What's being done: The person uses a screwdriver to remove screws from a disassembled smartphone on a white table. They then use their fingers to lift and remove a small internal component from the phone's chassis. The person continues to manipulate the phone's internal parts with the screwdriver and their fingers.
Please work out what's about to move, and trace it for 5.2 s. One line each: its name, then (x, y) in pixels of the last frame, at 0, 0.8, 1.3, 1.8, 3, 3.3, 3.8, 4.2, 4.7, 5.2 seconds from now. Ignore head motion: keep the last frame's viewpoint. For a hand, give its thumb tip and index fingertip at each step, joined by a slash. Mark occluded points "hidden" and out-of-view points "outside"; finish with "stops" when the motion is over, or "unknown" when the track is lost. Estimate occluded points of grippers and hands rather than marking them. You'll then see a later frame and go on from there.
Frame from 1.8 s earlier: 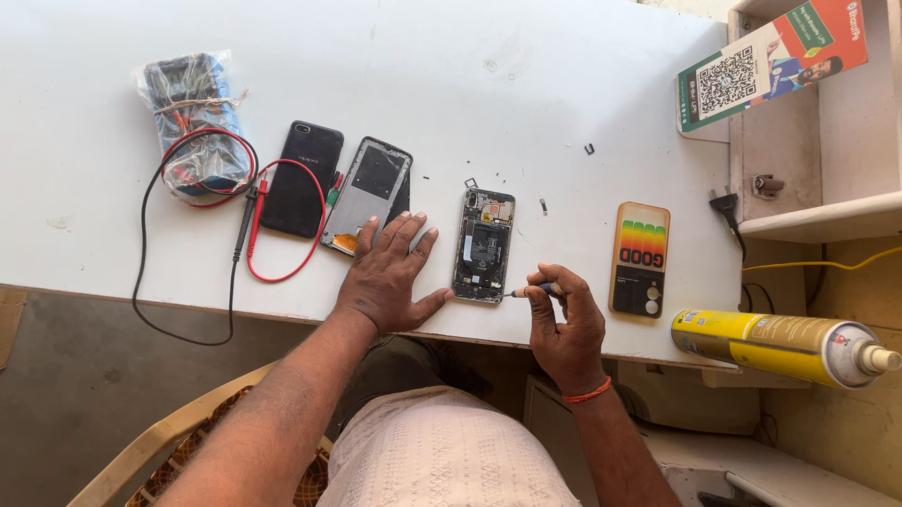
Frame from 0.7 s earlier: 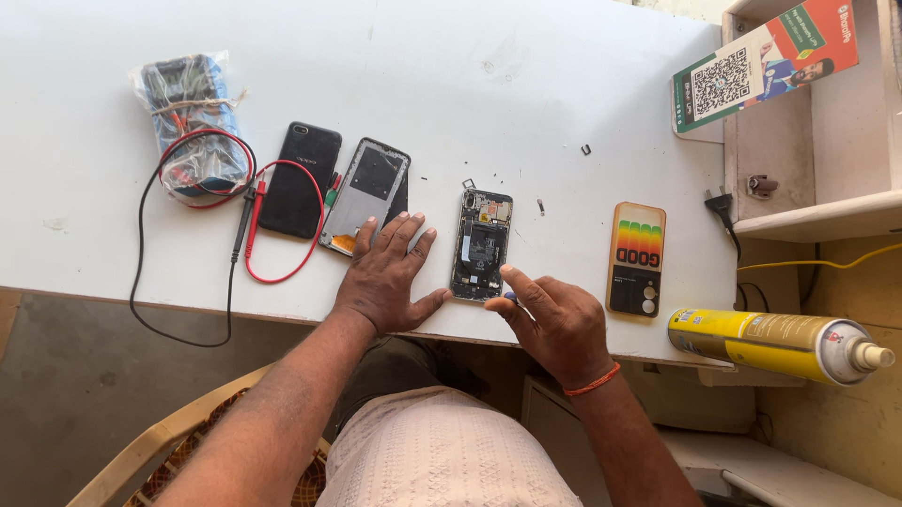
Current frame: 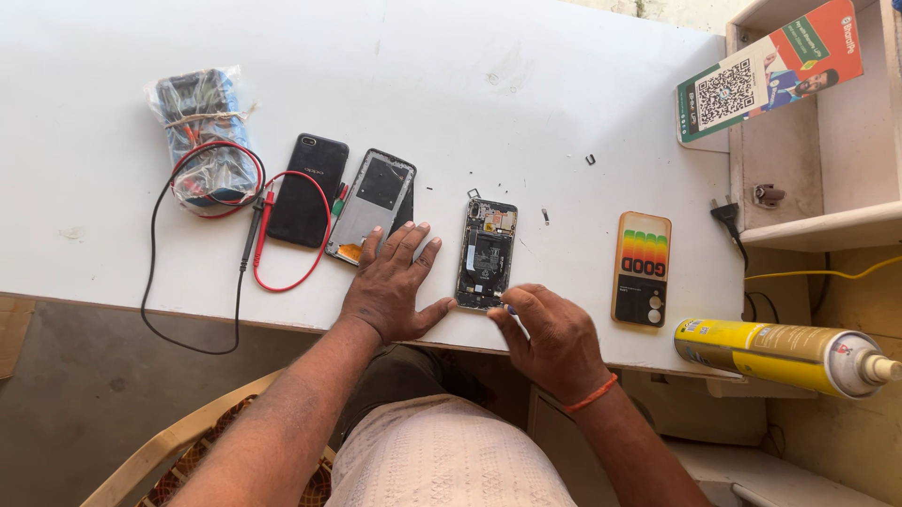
small precision screwdriver: (509, 308) (525, 296) (534, 289) (528, 212) (513, 194) (539, 214) (540, 228) (534, 211) (502, 203) (497, 196)
right hand: (492, 309)/(503, 295) (497, 315)/(495, 290) (519, 287)/(530, 261) (529, 212)/(511, 195) (510, 189)/(508, 188) (524, 210)/(528, 212) (528, 232)/(528, 232) (521, 212)/(521, 216) (499, 205)/(496, 207) (493, 202)/(490, 205)

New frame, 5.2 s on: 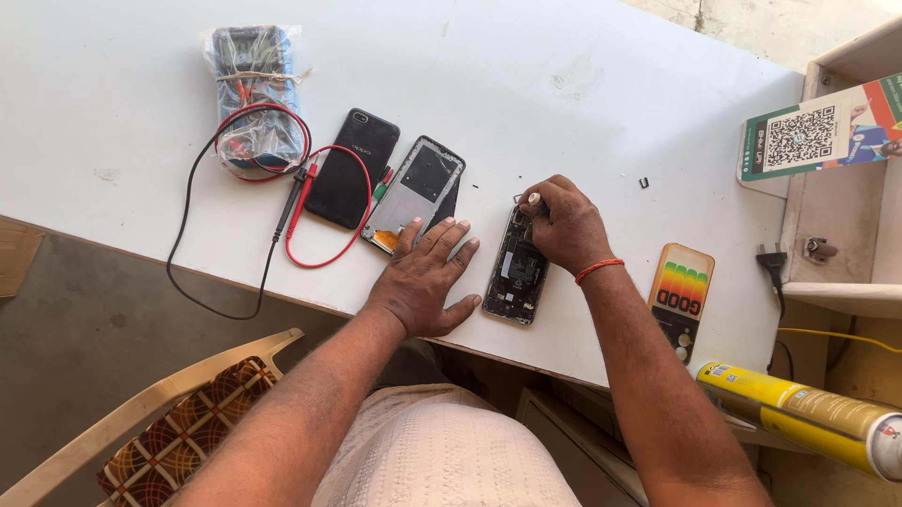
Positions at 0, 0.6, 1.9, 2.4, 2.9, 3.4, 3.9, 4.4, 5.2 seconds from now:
small precision screwdriver: (534, 201) (541, 200) (600, 202) (576, 215) (558, 214) (551, 209) hidden hidden hidden
right hand: (529, 206)/(525, 209) (529, 207)/(522, 208) (621, 176)/(607, 189) (556, 206)/(572, 197) (540, 207)/(552, 203) (529, 205)/(543, 194) (530, 213)/(514, 187) (509, 193)/(516, 177) (511, 194)/(511, 175)

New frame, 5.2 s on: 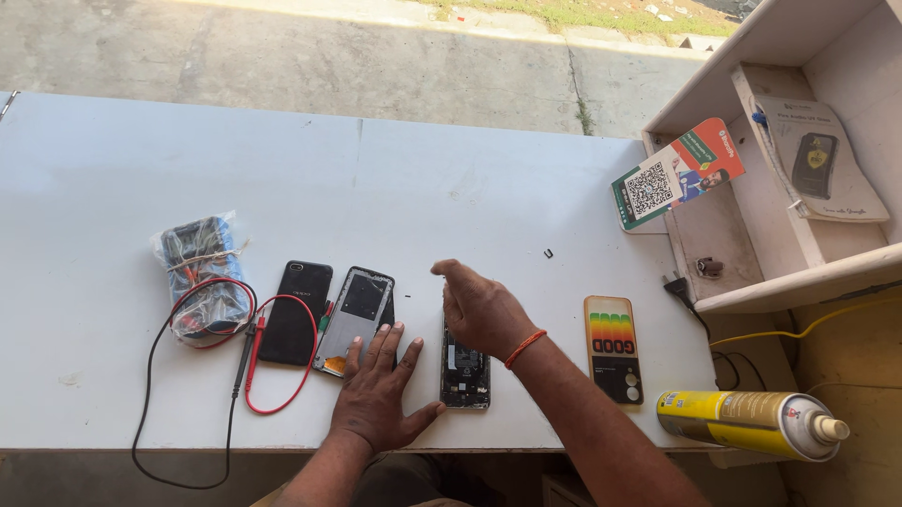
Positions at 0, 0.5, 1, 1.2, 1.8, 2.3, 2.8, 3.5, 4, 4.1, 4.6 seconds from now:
small precision screwdriver: hidden hidden hidden hidden (475, 280) (484, 262) (463, 279) (451, 280) (469, 308) (479, 323) (486, 333)
right hand: (447, 291)/(442, 276) (439, 287)/(441, 275) (439, 286)/(454, 282) (452, 290)/(449, 279) (456, 282)/(471, 274) (476, 266)/(479, 258) (462, 280)/(459, 283) (457, 276)/(459, 280) (466, 306)/(470, 305) (472, 322)/(477, 318) (479, 332)/(483, 327)

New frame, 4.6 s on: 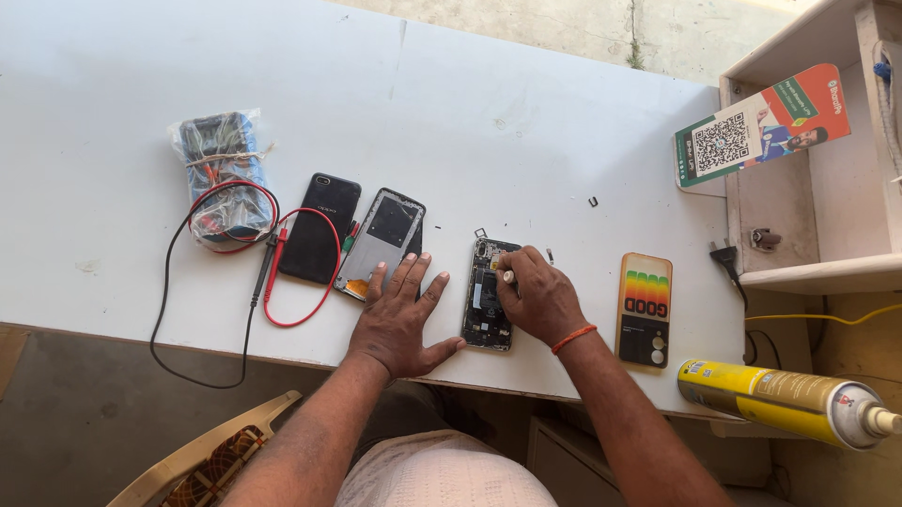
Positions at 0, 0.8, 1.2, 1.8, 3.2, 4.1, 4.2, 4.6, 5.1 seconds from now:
small precision screwdriver: (507, 277) (503, 268) (507, 267) (494, 260) (507, 252) (525, 252) (518, 256) (497, 261) (498, 267)
right hand: (500, 275)/(505, 271) (500, 263)/(497, 258) (497, 266)/(499, 262) (489, 259)/(499, 258) (502, 253)/(505, 253) (511, 248)/(509, 256) (506, 255)/(508, 259) (497, 260)/(498, 259) (499, 268)/(492, 260)

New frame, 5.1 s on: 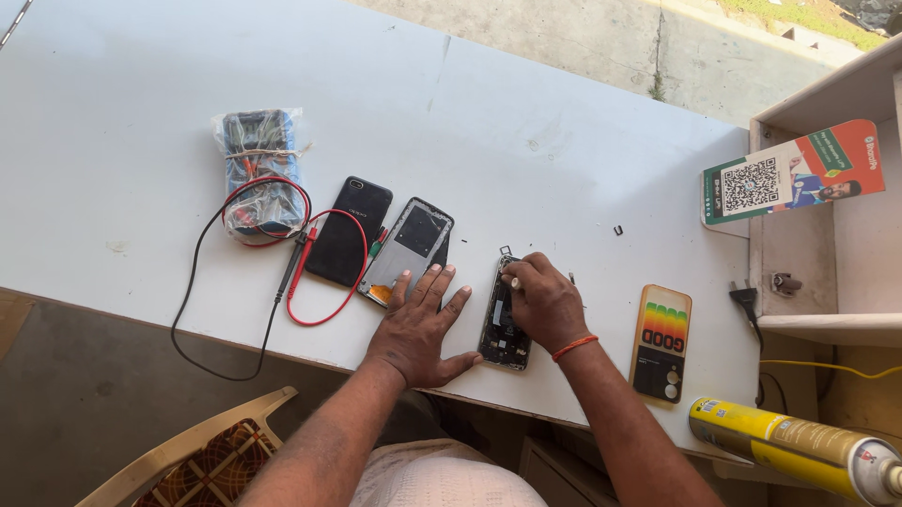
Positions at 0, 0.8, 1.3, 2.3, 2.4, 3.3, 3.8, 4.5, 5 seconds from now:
small precision screwdriver: (514, 284) (518, 298) (524, 292) (546, 263) (546, 263) (541, 266) (525, 263) (541, 254) (529, 262)
right hand: (515, 285)/(509, 277) (507, 288)/(505, 281) (519, 288)/(510, 279) (536, 262)/(541, 242) (532, 263)/(537, 244) (529, 265)/(534, 246) (521, 269)/(519, 244) (536, 250)/(540, 240) (509, 260)/(514, 245)

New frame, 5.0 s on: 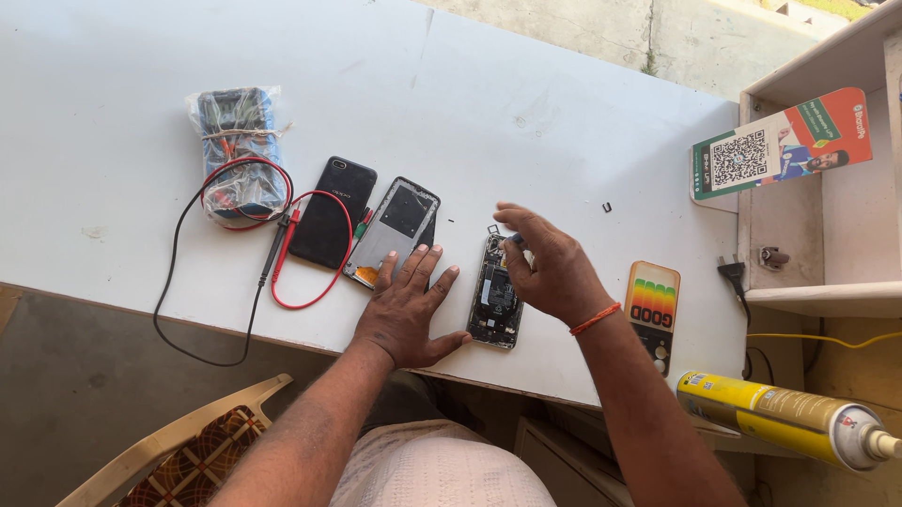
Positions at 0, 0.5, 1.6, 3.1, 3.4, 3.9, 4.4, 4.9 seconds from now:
small precision screwdriver: (516, 241) (512, 238) (515, 235) (544, 224) (533, 222) (541, 225) (544, 339) (529, 355)
right hand: (496, 239)/(501, 223) (494, 242)/(515, 242) (494, 233)/(505, 218) (534, 226)/(537, 225) (527, 223)/(530, 226) (534, 222)/(538, 225) (529, 335)/(537, 333) (515, 351)/(521, 349)

